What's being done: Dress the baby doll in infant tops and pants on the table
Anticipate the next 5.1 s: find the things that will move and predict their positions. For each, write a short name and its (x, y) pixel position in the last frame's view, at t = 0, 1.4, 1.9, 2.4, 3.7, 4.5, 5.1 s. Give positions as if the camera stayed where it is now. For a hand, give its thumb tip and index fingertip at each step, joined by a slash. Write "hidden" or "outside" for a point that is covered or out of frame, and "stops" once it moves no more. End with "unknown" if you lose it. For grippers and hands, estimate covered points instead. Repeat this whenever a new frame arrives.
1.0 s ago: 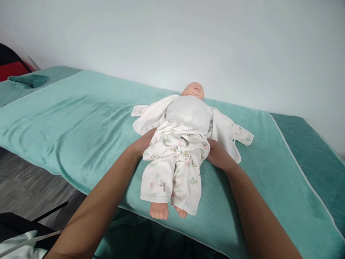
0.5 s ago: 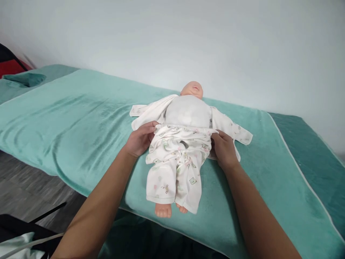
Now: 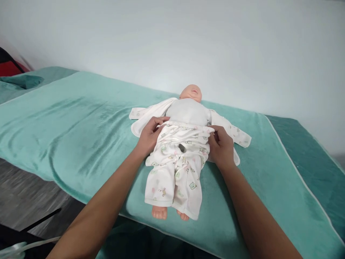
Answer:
baby doll: (188, 109) (188, 109) (188, 109) (190, 97) (191, 94) (191, 99) (192, 94)
white printed infant pants: (178, 160) (178, 154) (178, 153) (178, 153) (179, 153) (180, 155) (182, 157)
left hand: (166, 123)/(163, 126) (172, 108)/(168, 115) (168, 117)/(163, 123) (167, 120)/(166, 120) (168, 113)/(171, 114) (172, 114)/(163, 119) (177, 110)/(178, 109)
right hand: (209, 132)/(205, 129) (204, 115)/(201, 114) (203, 127)/(204, 131) (200, 126)/(198, 127) (197, 127)/(196, 122) (203, 126)/(198, 125) (210, 120)/(208, 116)

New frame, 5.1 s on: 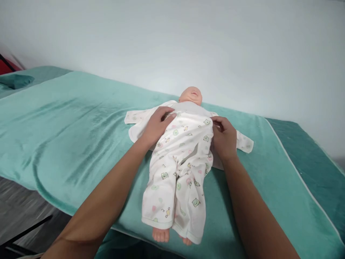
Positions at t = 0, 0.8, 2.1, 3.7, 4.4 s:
baby doll: (190, 101) (190, 101) (190, 101) (191, 97) (190, 94)
white printed infant pants: (180, 164) (180, 157) (180, 158) (180, 158) (185, 157)
left hand: (175, 114)/(176, 112) (173, 107)/(166, 106) (171, 104)/(171, 106) (166, 121)/(170, 114) unknown
right hand: (210, 125)/(208, 120) (194, 105)/(197, 106) (196, 103)/(198, 109) (200, 130)/(197, 128) (203, 124)/(200, 128)

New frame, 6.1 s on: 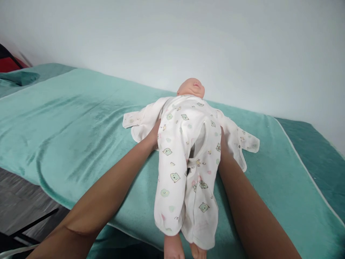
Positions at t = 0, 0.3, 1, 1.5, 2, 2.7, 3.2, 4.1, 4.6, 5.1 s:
white printed infant pants: hidden (186, 155) (181, 161) (183, 160) (180, 163) (181, 164) (181, 172) (181, 164) (180, 168) (182, 172)

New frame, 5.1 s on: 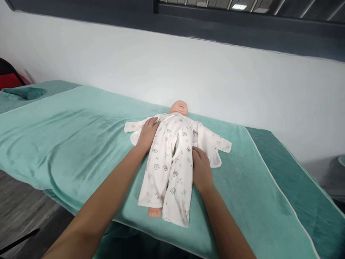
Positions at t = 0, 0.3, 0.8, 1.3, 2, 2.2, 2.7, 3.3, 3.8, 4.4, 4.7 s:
white printed infant pants: (171, 165) (171, 164) (174, 157) (175, 160) (173, 166) stops
white long-sleeved infant top: (206, 140) (206, 140) (206, 140) (206, 140) (206, 140) (206, 141) (201, 141) (180, 133) (175, 135) (177, 132) (181, 133)
left hand: (158, 128)/(161, 120) (156, 152)/(161, 147) (165, 147)/(168, 142) (163, 147)/(164, 147) (152, 155)/(150, 162) (152, 155)/(152, 161) (142, 145)/(147, 144) (142, 143)/(145, 142) (138, 142)/(142, 139) (146, 130)/(144, 134) (178, 126)/(175, 130)
right hand: (188, 158)/(185, 149) (188, 165)/(181, 159) (187, 156)/(183, 154) (191, 159)/(190, 165) (200, 165)/(193, 167) (211, 158)/(209, 154) (209, 140)/(210, 144) (190, 149)/(190, 147) (194, 136)/(191, 136) (181, 121)/(182, 113) (182, 120)/(182, 113)

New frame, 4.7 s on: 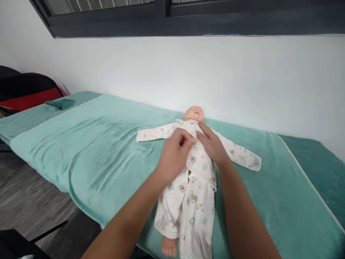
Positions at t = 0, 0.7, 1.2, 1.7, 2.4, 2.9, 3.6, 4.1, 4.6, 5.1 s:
left hand: (191, 140)/(187, 144) (191, 123)/(192, 131) (193, 121)/(193, 123) (197, 117)/(197, 118) (195, 118)/(195, 119) (194, 122)/(193, 119) stops
right hand: (196, 131)/(196, 122) (209, 129)/(207, 126) (194, 123)/(201, 129) (203, 119)/(201, 123) (197, 121)/(195, 123) (194, 124)/(196, 123) (194, 124)/(197, 121) stops

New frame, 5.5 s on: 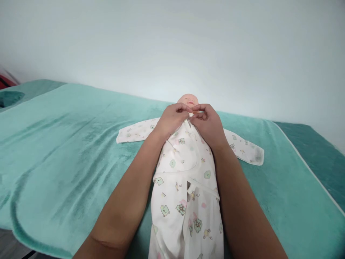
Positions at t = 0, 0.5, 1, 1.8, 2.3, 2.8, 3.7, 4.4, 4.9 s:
left hand: (188, 115)/(192, 113) (183, 115)/(185, 116) (188, 124)/(189, 125) (194, 122)/(192, 123) (196, 126)/(190, 122) (191, 129)/(186, 120) (192, 114)/(193, 117) (192, 120)/(193, 124) (188, 118)/(188, 116)
right hand: (192, 118)/(194, 110) (201, 123)/(198, 122) (194, 129)/(197, 134) (195, 125)/(196, 124) (189, 132)/(191, 129) (187, 134)/(190, 126) (200, 123)/(195, 120) (197, 123)/(188, 117) (197, 124)/(189, 116)

